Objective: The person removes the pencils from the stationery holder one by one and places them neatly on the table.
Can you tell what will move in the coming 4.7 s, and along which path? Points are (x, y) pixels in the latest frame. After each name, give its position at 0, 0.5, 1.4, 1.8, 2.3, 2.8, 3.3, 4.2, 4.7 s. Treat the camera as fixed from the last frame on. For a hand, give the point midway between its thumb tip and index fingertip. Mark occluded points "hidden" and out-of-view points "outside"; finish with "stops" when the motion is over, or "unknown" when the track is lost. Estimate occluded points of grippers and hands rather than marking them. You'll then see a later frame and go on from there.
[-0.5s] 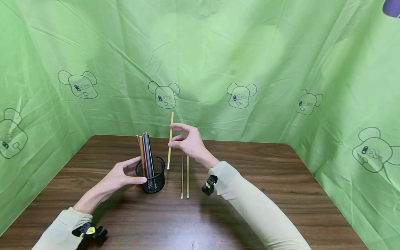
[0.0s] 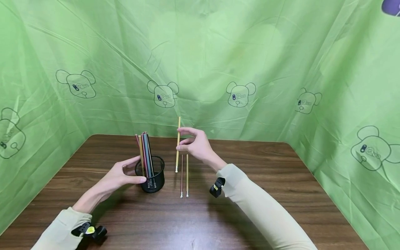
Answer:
yellow pencil: (178, 144) (188, 152) (194, 164) (194, 169) (193, 172) stops
right hand: (175, 139) (184, 147) (190, 160) (191, 165) (190, 168) (190, 169) (190, 170) stops

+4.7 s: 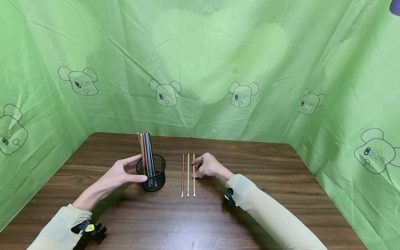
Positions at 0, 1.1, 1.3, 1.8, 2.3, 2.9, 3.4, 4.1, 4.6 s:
right hand: (191, 172) (191, 172) (191, 172) (193, 170) (191, 164) (179, 161) (167, 159) (151, 157) (148, 157)

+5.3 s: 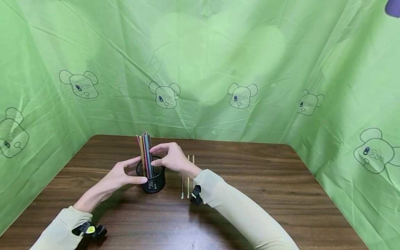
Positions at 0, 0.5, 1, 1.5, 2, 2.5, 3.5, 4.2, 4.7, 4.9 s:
dark green pencil: (151, 156) (153, 157) (152, 156) (151, 157) (153, 156) (157, 152) (165, 141) (183, 135) (193, 146) (196, 152)
right hand: (148, 159) (149, 159) (148, 158) (145, 159) (147, 156) (152, 152) (162, 137) (180, 131) (190, 143) (193, 148)

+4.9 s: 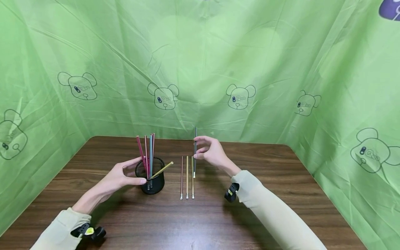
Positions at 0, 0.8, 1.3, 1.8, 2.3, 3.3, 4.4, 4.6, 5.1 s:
dark green pencil: (195, 153) (199, 170) (197, 172) (197, 175) (197, 175) (197, 176) (196, 170) stops
right hand: (192, 149) (197, 166) (196, 170) (195, 172) (195, 173) (194, 174) (184, 175) (177, 175) (166, 175)

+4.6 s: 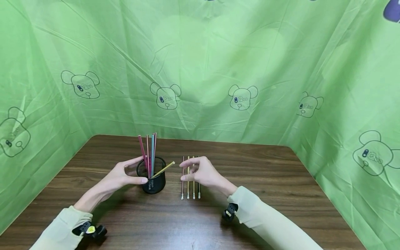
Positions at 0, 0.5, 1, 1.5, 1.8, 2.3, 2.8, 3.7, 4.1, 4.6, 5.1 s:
yellow pencil: (162, 171) (162, 171) (162, 170) (159, 167) (156, 165) (153, 163) (154, 157) (170, 141) (177, 139) (189, 146) (199, 157)
right hand: (179, 175) (168, 175) (161, 172) (156, 166) (153, 165) (147, 166) (150, 154) (168, 132) (175, 131) (188, 138) (199, 148)

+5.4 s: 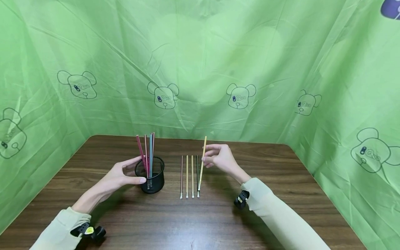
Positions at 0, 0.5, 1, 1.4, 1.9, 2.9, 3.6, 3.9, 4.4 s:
yellow pencil: (202, 163) (205, 171) (205, 174) (204, 174) stops
right hand: (201, 154) (204, 161) (203, 164) (204, 164) (204, 166) (200, 172) stops

